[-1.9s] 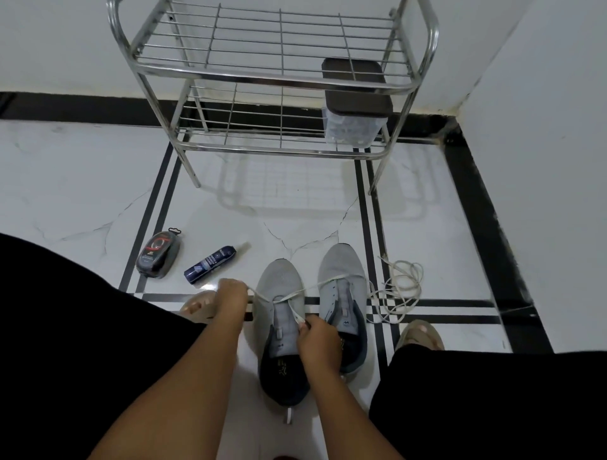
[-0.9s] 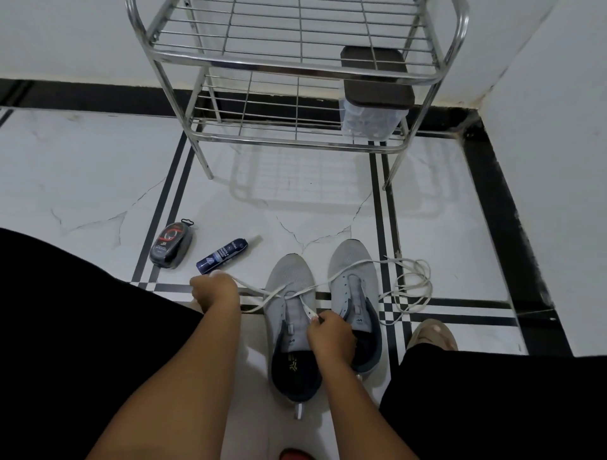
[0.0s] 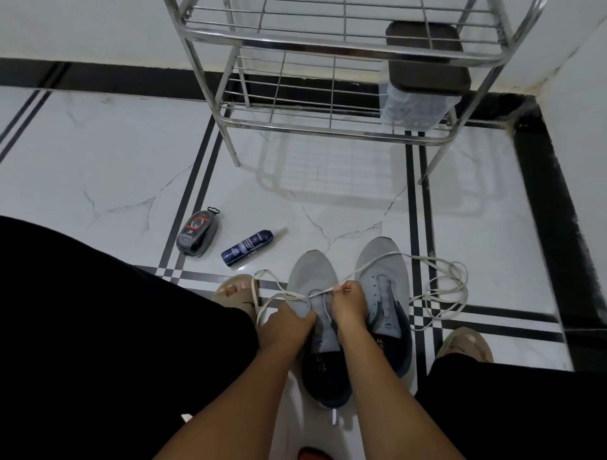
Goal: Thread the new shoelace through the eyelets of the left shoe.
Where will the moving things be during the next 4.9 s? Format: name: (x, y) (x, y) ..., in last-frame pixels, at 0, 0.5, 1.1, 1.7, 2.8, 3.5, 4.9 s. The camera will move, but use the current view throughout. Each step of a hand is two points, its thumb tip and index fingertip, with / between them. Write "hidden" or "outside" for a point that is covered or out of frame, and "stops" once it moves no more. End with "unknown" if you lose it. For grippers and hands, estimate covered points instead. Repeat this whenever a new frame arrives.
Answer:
grey sneaker: (322, 330) (325, 330) (329, 350) (329, 350) (329, 350) (325, 329) (322, 326)
white shoelace: (316, 294) (321, 293) (370, 260) (339, 230) (328, 245) (300, 280) (292, 278)
left hand: (313, 310)/(292, 309) (311, 306)/(295, 312) (373, 267)/(372, 277) (289, 237)/(278, 238) (322, 242)/(325, 256) (308, 293)/(309, 298) (313, 295)/(310, 299)
right hand: (338, 287)/(336, 290) (350, 289)/(344, 285) (385, 239)/(379, 236) (470, 198)/(467, 193) (372, 249)/(358, 253) (330, 303)/(340, 322) (338, 314)/(327, 311)

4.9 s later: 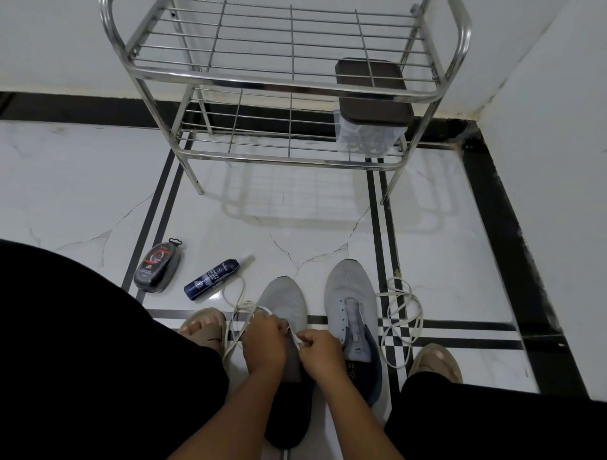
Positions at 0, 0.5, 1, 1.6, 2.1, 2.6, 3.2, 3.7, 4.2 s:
grey sneaker: (288, 360) (287, 366) (290, 371) (289, 372) (286, 374) (287, 374) (285, 373) (287, 375) (292, 370)
left hand: (281, 326)/(278, 329) (287, 325)/(287, 325) (275, 328)/(278, 330) (281, 331)/(285, 334) (282, 335)/(284, 338) (280, 338)/(286, 342) (278, 340)/(284, 343) (276, 338)/(278, 341) (281, 334)/(288, 332)
right hand: (306, 344)/(296, 341) (305, 353)/(296, 365) (301, 352)/(293, 351) (301, 355)/(290, 354) (304, 353)/(296, 345) (303, 353)/(296, 346) (298, 356)/(289, 350) (299, 352)/(293, 342) (307, 333)/(302, 327)

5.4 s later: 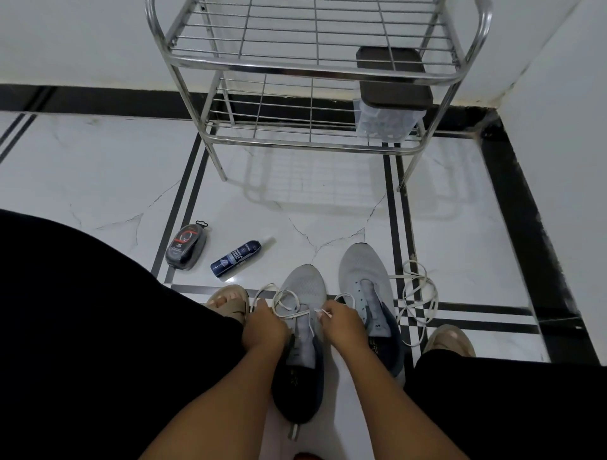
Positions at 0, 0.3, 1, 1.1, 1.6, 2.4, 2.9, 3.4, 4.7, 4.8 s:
white shoelace: (294, 308) (295, 310) (299, 311) (305, 314) (312, 313) (310, 309) (308, 310) (306, 311) (305, 172) (304, 169)
left hand: (272, 317)/(267, 310) (262, 314)/(253, 307) (300, 331)/(292, 328) (296, 328)/(287, 326) (293, 307)/(292, 304) (289, 309)/(285, 311) (285, 316)/(285, 313) (286, 312)/(279, 313) outside outside
right hand: (320, 310)/(323, 317) (326, 308)/(326, 315) (330, 308)/(326, 311) (346, 300)/(342, 300) (325, 308)/(324, 302) (330, 306)/(333, 303) (317, 318)/(323, 321) (312, 313)/(322, 320) outside outside

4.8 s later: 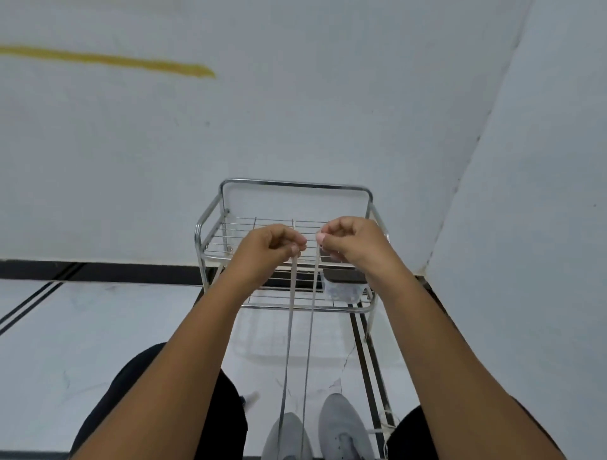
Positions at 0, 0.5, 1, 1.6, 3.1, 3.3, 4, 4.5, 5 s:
grey sneaker: (287, 442) (287, 442) outside outside (290, 436) stops
white shoelace: (289, 327) (293, 373) (293, 457) outside (325, 378) (311, 367) (309, 324) stops
left hand: (300, 247)/(304, 241) (285, 286)/(284, 283) outside outside (284, 304)/(285, 307) (301, 263)/(300, 265) (309, 242)/(308, 239) (317, 242)/(317, 239) (316, 240)/(315, 236)
right hand: (316, 236)/(318, 235) (334, 288)/(330, 281) outside (308, 457)/outside (299, 302)/(296, 303) (311, 259)/(311, 257) (315, 234)/(319, 231) stops

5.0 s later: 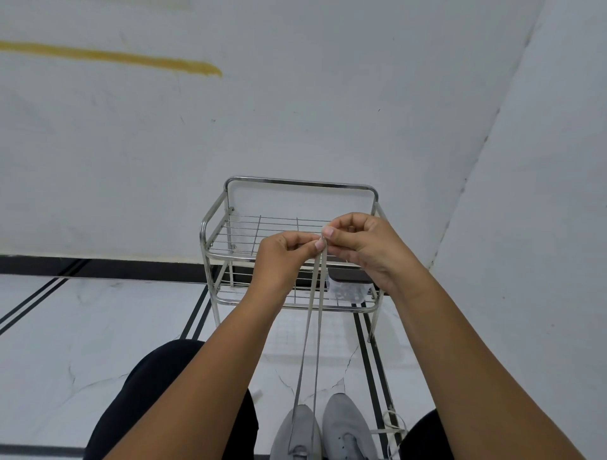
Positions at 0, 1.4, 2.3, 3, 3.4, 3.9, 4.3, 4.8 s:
grey sneaker: (297, 438) (297, 438) (297, 438) outside stops
white shoelace: (315, 322) (319, 326) (323, 363) (305, 452) (293, 452) (289, 453) (289, 453) (302, 459)
left hand: (323, 240)/(323, 237) (335, 246)/(334, 248) (287, 283)/(290, 292) outside outside outside outside (263, 449)/(261, 446)
right hand: (322, 231)/(326, 230) (331, 227)/(331, 227) (374, 269)/(367, 271) (314, 455)/outside (308, 454)/outside outside (302, 456)/outside outside

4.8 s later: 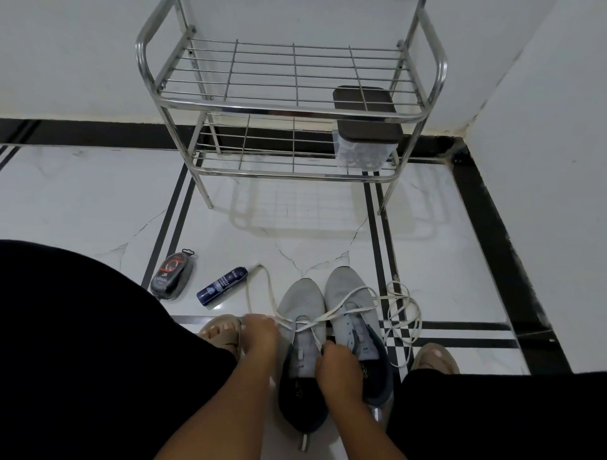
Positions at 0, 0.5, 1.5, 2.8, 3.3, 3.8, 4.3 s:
white shoelace: (303, 323) (305, 321) (284, 329) (291, 325) (287, 284) (298, 289) (294, 318)
left hand: (263, 317)/(263, 313) (282, 329)/(284, 335) (261, 338)/(256, 335) (323, 263)/(327, 276) (249, 293)/(264, 295) (285, 269)/(294, 262) (304, 290)/(303, 295)
right hand: (326, 348)/(324, 350) (321, 350)/(322, 347) (321, 351)/(322, 347) (332, 245)/(319, 262) (388, 249)/(383, 253) (321, 276)/(321, 274) (340, 288)/(329, 299)

